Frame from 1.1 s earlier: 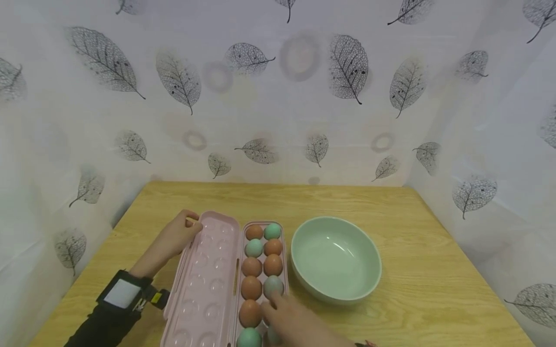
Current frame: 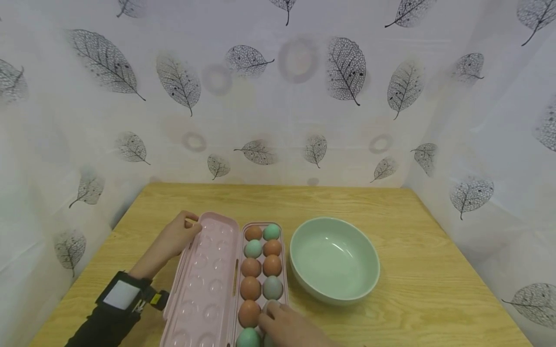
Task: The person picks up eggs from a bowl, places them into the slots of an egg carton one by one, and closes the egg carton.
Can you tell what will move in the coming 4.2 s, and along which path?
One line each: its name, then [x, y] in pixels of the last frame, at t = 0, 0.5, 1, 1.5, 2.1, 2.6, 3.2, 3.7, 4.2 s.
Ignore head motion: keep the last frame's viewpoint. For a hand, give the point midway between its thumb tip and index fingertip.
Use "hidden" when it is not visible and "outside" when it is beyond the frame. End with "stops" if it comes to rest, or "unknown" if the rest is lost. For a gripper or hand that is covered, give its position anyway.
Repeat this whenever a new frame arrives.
pink plastic egg carton: [229, 286] [229, 287] [230, 287] [238, 286] [256, 286] [261, 285] stops
mint green bowl: [334, 260] [334, 260] [334, 260] [334, 260] [334, 260] [334, 260] [348, 248] stops
left hand: [197, 223] [198, 220] [199, 213] [214, 210] [249, 227] [277, 242] [288, 255] [285, 264] [283, 265]
right hand: outside [264, 341] [266, 328] [278, 308] [284, 294] [294, 287] [313, 277] [306, 266] [280, 249]

